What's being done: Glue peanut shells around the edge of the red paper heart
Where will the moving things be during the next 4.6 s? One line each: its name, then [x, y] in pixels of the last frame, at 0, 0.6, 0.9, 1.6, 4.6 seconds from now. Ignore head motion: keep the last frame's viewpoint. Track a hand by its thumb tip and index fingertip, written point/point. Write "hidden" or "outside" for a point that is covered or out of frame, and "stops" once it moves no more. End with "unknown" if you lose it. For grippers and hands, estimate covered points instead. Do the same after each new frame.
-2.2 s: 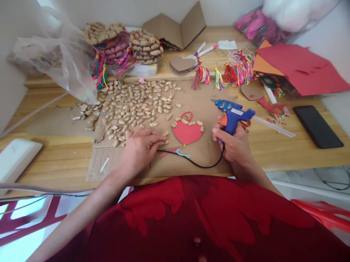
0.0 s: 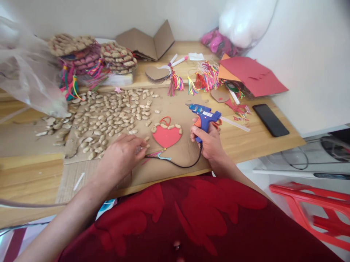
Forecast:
blue hot glue gun: [205, 117] [192, 122] [171, 127] [186, 132] [176, 145]
peanut shell half: [147, 146] [148, 147] [158, 158] [143, 148] [130, 144]
left hand: [144, 147]/[144, 147] [149, 151]/[150, 150] [157, 157]/[159, 155] [142, 152]/[145, 149] [126, 147]/[132, 149]
right hand: [192, 127]/[194, 121] [176, 138]/[176, 132] [155, 152]/[158, 142] [169, 146]/[170, 145] [169, 160]/[164, 161]

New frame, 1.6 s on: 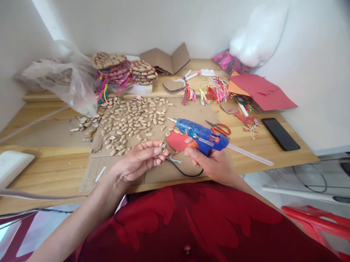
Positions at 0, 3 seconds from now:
blue hot glue gun: [201, 136] [192, 147]
peanut shell half: [163, 148] [153, 143]
left hand: [163, 150]/[164, 149] [152, 145]/[154, 147]
right hand: [186, 147]/[186, 147] [185, 159]/[180, 161]

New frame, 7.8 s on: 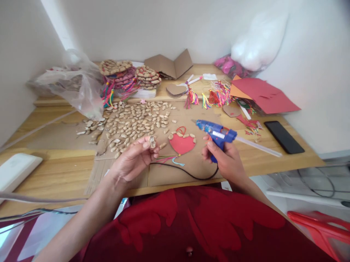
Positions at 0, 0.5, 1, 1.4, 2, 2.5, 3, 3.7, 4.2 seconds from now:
blue hot glue gun: [218, 134] [217, 128] [205, 139] [211, 129] [208, 133] stops
peanut shell half: [153, 142] [168, 142] [169, 136] [172, 133] [186, 150] stops
left hand: [152, 144]/[151, 149] [171, 144]/[165, 144] [173, 139]/[167, 138] [177, 135]/[170, 134] [185, 153]/[184, 151] [184, 153]/[183, 156] [181, 151]/[180, 153] [182, 151]/[180, 154] [178, 146]/[182, 149]
right hand: [206, 142]/[203, 141] [205, 137]/[207, 135] [198, 149]/[197, 147] [201, 136]/[201, 135] [200, 140]/[197, 140] stops

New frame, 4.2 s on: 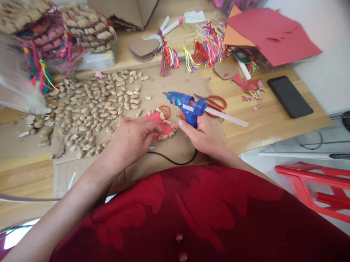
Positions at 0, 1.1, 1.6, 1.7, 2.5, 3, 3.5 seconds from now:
blue hot glue gun: [188, 107] [188, 107] [188, 107] [188, 107] [181, 119] [182, 119] [179, 118]
left hand: [152, 131]/[161, 133] [161, 135]/[161, 138] stops
right hand: [178, 120]/[178, 121] [177, 119]/[178, 122] [177, 119]/[178, 121] [177, 119]/[178, 121] [174, 133]/[172, 130] [173, 132]/[174, 131] [172, 130]/[177, 139]

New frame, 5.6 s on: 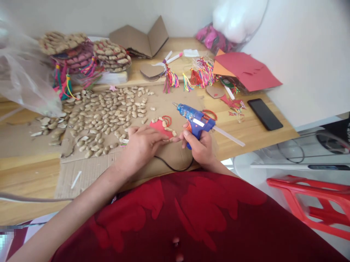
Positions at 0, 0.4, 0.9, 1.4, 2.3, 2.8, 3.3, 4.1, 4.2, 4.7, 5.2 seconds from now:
blue hot glue gun: [197, 122] [196, 122] [199, 120] [198, 120] [201, 116] [202, 118] [199, 120] [182, 125] [180, 123] [168, 120] [173, 125]
red paper heart: [162, 130] [159, 131] [157, 134] [148, 125] stops
peanut shell half: hidden hidden hidden hidden [135, 129] [135, 129] [139, 129] [140, 131] [142, 137] [151, 149] [155, 151]
right hand: [184, 129]/[184, 127] [182, 134]/[183, 131] [186, 130]/[187, 128] [185, 129]/[187, 128] [188, 125]/[190, 123] [189, 126]/[190, 125] [186, 128]/[187, 127] [172, 135]/[171, 137] [169, 133]/[169, 132] [153, 141]/[157, 135] [157, 144]/[160, 146]

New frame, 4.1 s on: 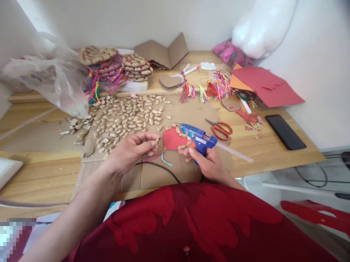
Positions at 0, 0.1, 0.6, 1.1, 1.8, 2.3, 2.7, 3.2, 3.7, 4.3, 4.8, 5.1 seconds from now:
blue hot glue gun: [199, 138] [198, 136] [188, 133] [192, 138] [197, 153] [194, 154] stops
peanut shell half: [158, 140] [161, 147] [169, 160] [172, 163] [152, 148] [152, 150] stops
left hand: [161, 144]/[158, 141] [163, 148]/[160, 145] [171, 161]/[170, 155] [173, 165]/[174, 160] [151, 149]/[154, 151] stops
right hand: [189, 147]/[187, 149] [187, 145]/[185, 144] [172, 152]/[176, 147] [175, 155]/[178, 158] [189, 166]/[188, 173] [186, 167]/[180, 170] [185, 168]/[182, 173] stops

